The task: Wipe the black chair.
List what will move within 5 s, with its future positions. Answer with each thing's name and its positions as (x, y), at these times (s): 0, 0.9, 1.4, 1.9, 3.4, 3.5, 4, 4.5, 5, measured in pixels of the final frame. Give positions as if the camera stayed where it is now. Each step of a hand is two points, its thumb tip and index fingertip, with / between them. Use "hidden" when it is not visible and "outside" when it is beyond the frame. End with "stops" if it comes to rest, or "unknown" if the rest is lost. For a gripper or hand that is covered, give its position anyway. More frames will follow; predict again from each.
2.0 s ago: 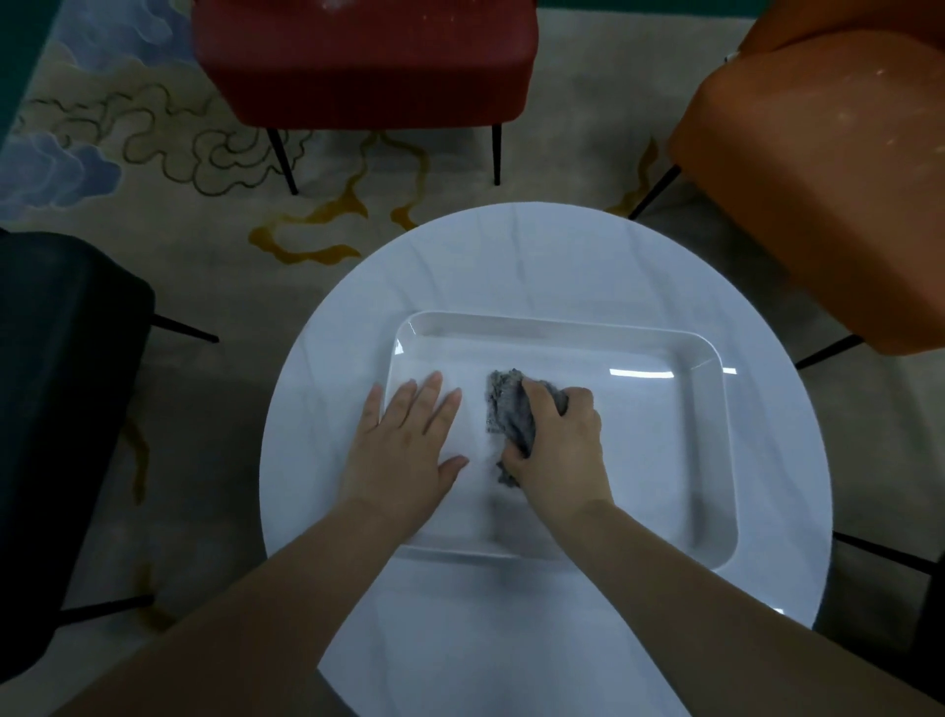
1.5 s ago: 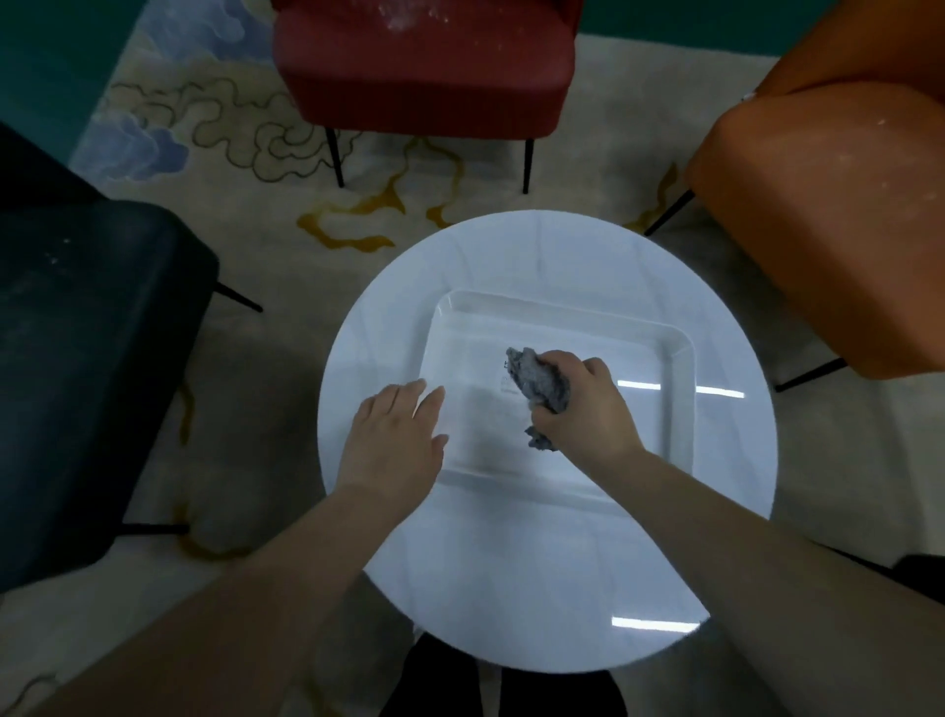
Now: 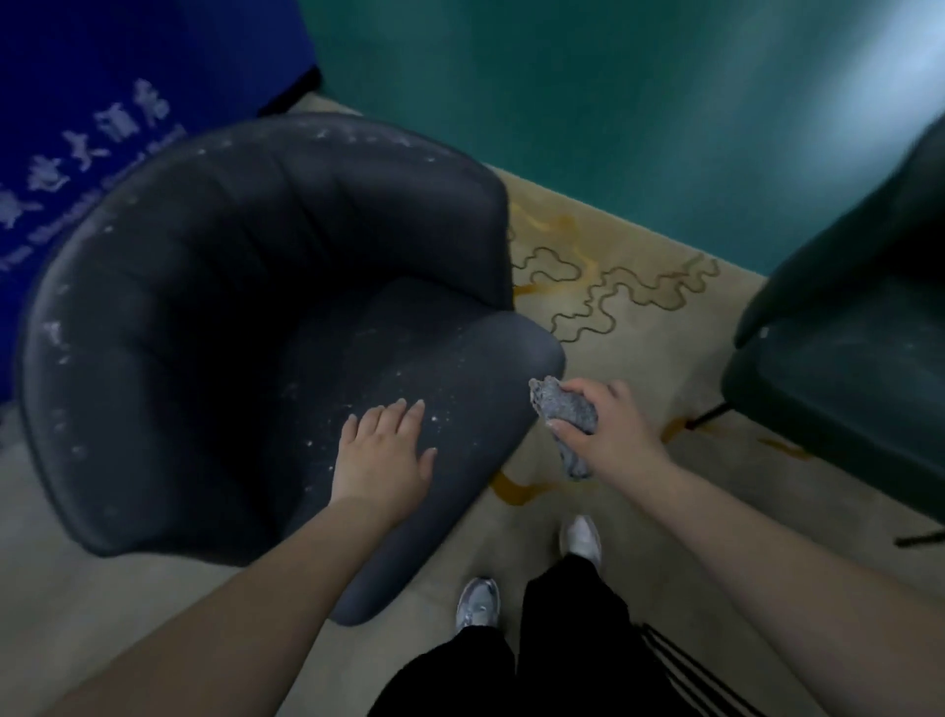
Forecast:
gray rag: (565, 418) (387, 386) (339, 440) (329, 471) (325, 508) (327, 487) (309, 487) (323, 486) (387, 496)
left hand: (432, 442)/(414, 392) (338, 516)/(292, 515) (337, 525)/(301, 530) (346, 533)/(315, 540) (339, 533)/(304, 542) (338, 534)/(304, 542) (335, 571)/(307, 569) (335, 565)/(310, 560) (344, 537)/(318, 534)
right hand: (552, 421)/(561, 386) (380, 394)/(360, 376) (332, 445)/(315, 432) (336, 476)/(313, 460) (329, 513)/(310, 517) (332, 493)/(315, 496) (307, 494)/(289, 492) (329, 493)/(311, 494) (393, 500)/(380, 507)

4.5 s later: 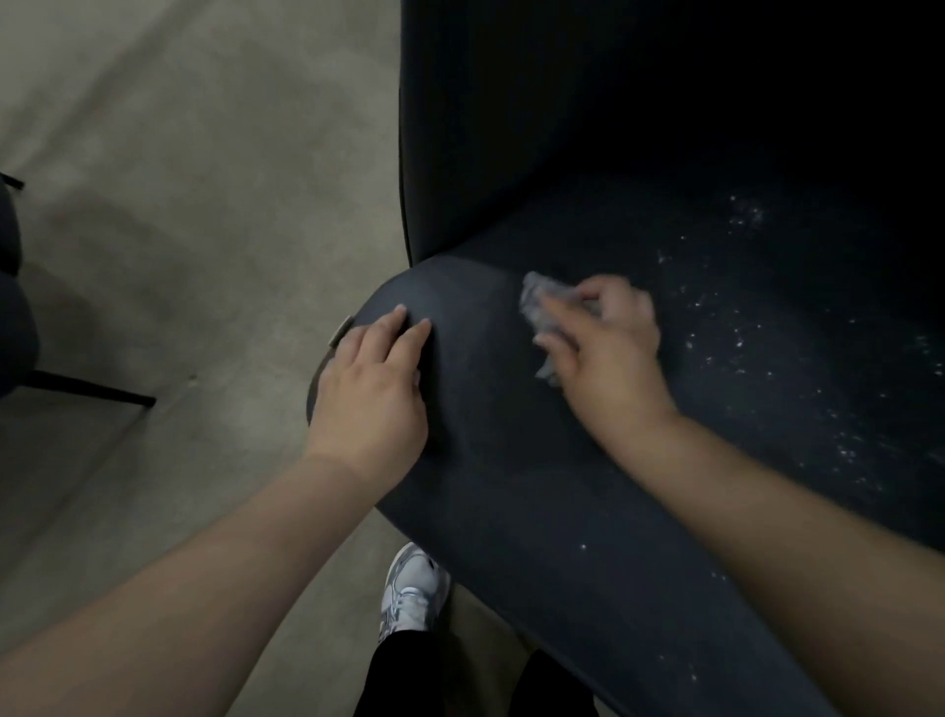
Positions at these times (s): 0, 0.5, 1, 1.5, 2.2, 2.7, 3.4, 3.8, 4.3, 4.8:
gray rag: (557, 318) (551, 467) (585, 524) (655, 387) (684, 307) (723, 219) (716, 243) (746, 275) (881, 292) outside
left hand: (408, 369)/(417, 318) (460, 379)/(465, 324) (512, 383)/(520, 324) (580, 353)/(578, 292) (619, 305)/(594, 236) (615, 293)/(593, 229) (662, 263)/(639, 197) (709, 279)/(697, 210) (779, 318)/(777, 247) (803, 326)/(820, 263)
right hand: (544, 334)/(540, 297) (544, 487)/(524, 453) (575, 570)/(561, 523) (645, 411)/(633, 372) (671, 328)/(673, 283) (718, 223)/(717, 194) (714, 264)/(709, 230) (734, 304)/(733, 267) (872, 308)/(873, 275) outside

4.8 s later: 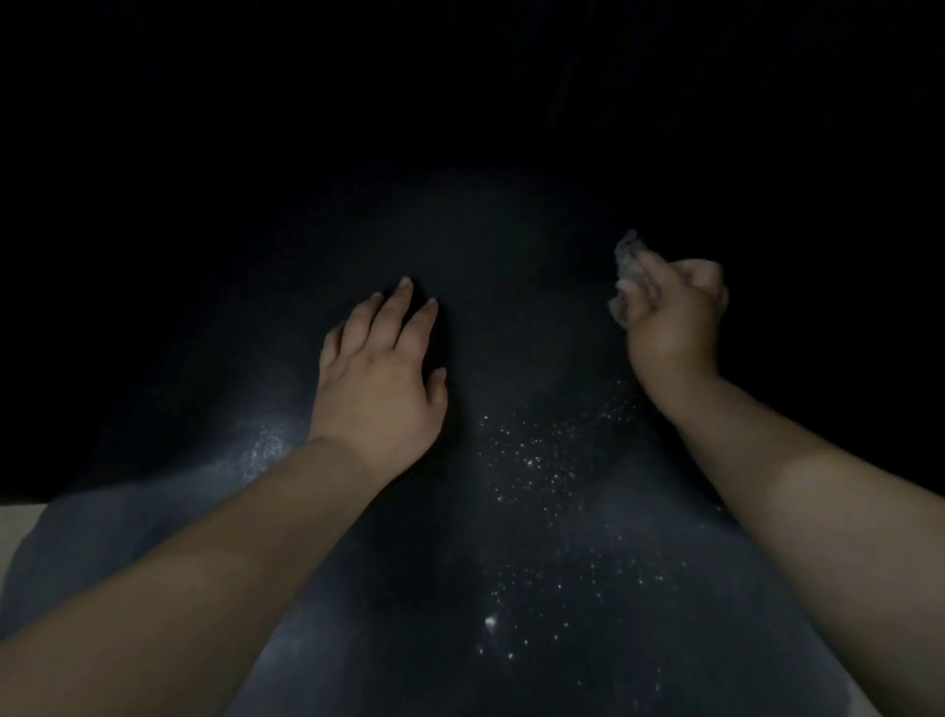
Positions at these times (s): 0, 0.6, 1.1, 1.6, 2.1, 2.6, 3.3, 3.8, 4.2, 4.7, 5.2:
gray rag: (635, 276) (575, 354) (621, 359) (576, 372) (584, 416) (557, 486) (583, 542) (479, 632) (471, 638) (490, 697) (399, 707)
left hand: (441, 367)/(428, 295) (484, 364)/(469, 294) (469, 380)/(462, 315) (383, 448)/(376, 381) (401, 490)/(402, 416) (408, 516)/(408, 441) (379, 563)/(392, 486) (343, 595)/(353, 520) (340, 600)/(348, 527) (356, 615)/(361, 544) (348, 625)/(357, 551)
right hand: (627, 278)/(638, 257) (562, 373)/(551, 339) (625, 379)/(622, 353) (546, 388)/(558, 391) (572, 429)/(579, 395) (541, 510)/(542, 477) (566, 563)/(572, 522) (467, 657)/(472, 604) (459, 656)/(460, 607) outside/(476, 671) outside/(378, 688)

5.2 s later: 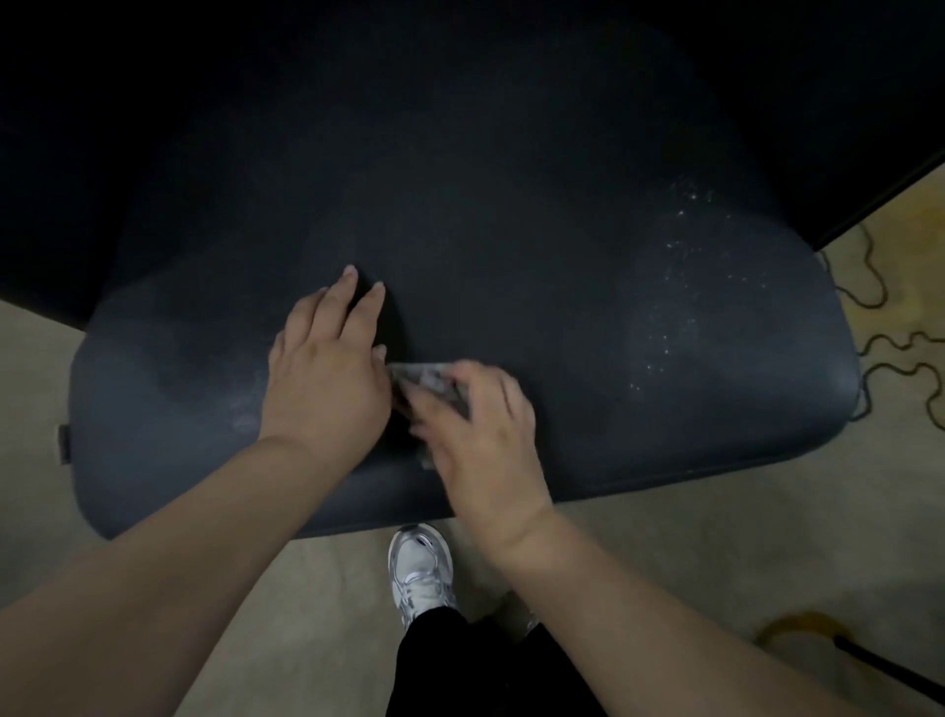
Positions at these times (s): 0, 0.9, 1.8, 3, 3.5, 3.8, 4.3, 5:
gray rag: (431, 396) (634, 298) (740, 198) (674, 87) (550, 73) (564, 1) (536, 231) outside
left hand: (373, 350)/(367, 287) (556, 321)/(538, 244) (604, 243)/(587, 174) (565, 150)/(549, 94) (482, 144)/(463, 97) (425, 152)/(396, 105) (392, 267)/(369, 212) (94, 418)/(83, 178)
right hand: (415, 420)/(409, 383) (632, 312)/(629, 273) (735, 198)/(739, 170) (674, 81)/(685, 61) (559, 82)/(549, 56) (566, 3)/(579, 14) (542, 247)/(517, 223) outside

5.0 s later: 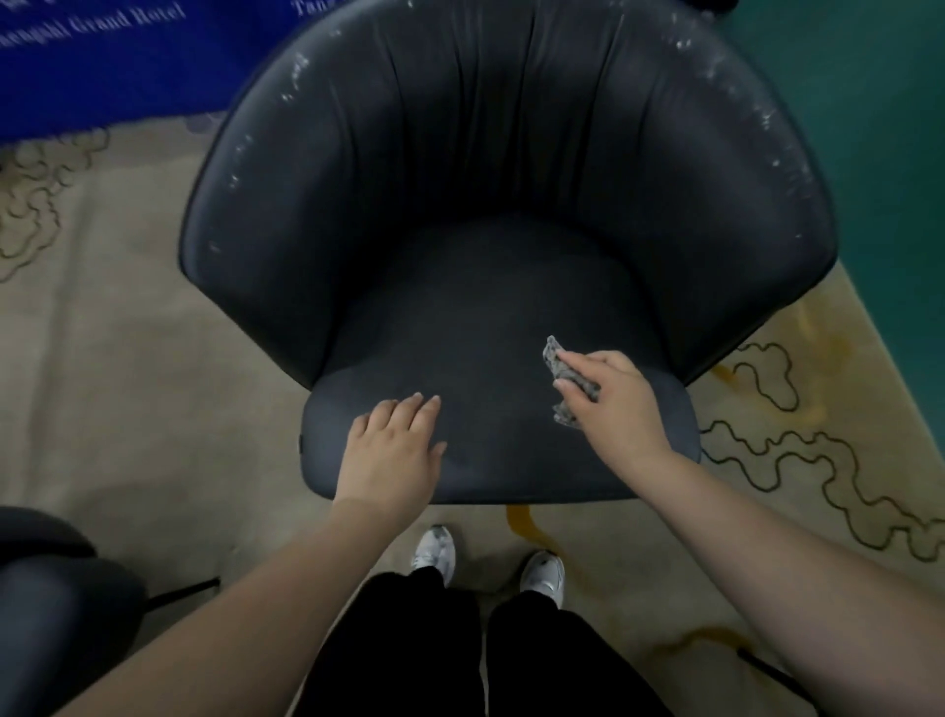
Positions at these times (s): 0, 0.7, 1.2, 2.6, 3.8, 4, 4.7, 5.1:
gray rag: (569, 381) (346, 351) (273, 314) (223, 200) (224, 171) (259, 125) (241, 125) (264, 97)
left hand: (439, 441)/(430, 395) (192, 327)/(216, 276) (134, 249)/(152, 194) (201, 182)/(222, 107) (226, 124)/(248, 65) (226, 119)/(251, 63) (246, 88)/(277, 34) (259, 66)/(297, 17)
right hand: (559, 381)/(558, 350) (333, 344)/(356, 315) (259, 303)/(286, 276) (222, 199)/(246, 183) (212, 181)/(235, 151) (249, 130)/(267, 101) (228, 131)/(234, 108) (250, 103)/(258, 84)

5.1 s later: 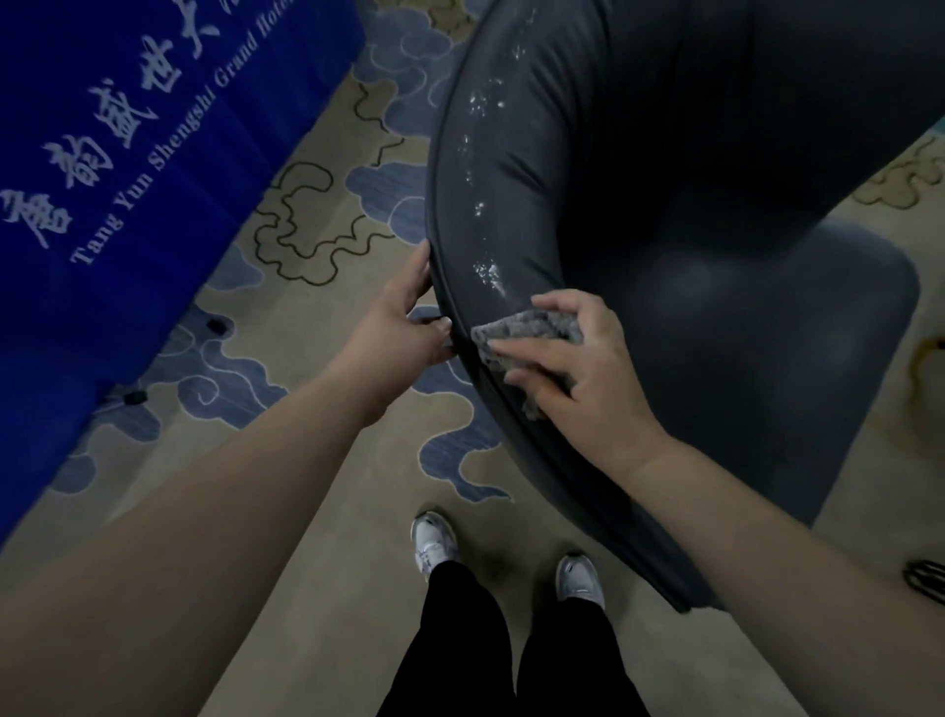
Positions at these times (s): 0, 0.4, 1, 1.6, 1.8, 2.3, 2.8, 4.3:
gray rag: (524, 347) (516, 323) (488, 229) (483, 216) (475, 214) (476, 120) (479, 93) (513, 48)
left hand: (447, 325)/(447, 229) (446, 276)/(431, 193) (442, 264)/(430, 188) (441, 239)/(431, 158) (437, 228)/(432, 153) (434, 191)/(435, 121) (432, 161)/(439, 99) (477, 36)/outside
right hand: (508, 370)/(497, 343) (501, 339)/(489, 314) (476, 239)/(470, 208) (477, 229)/(466, 202) (465, 218)/(454, 194) (468, 123)/(462, 99) (474, 95)/(470, 72) (502, 50)/(504, 26)

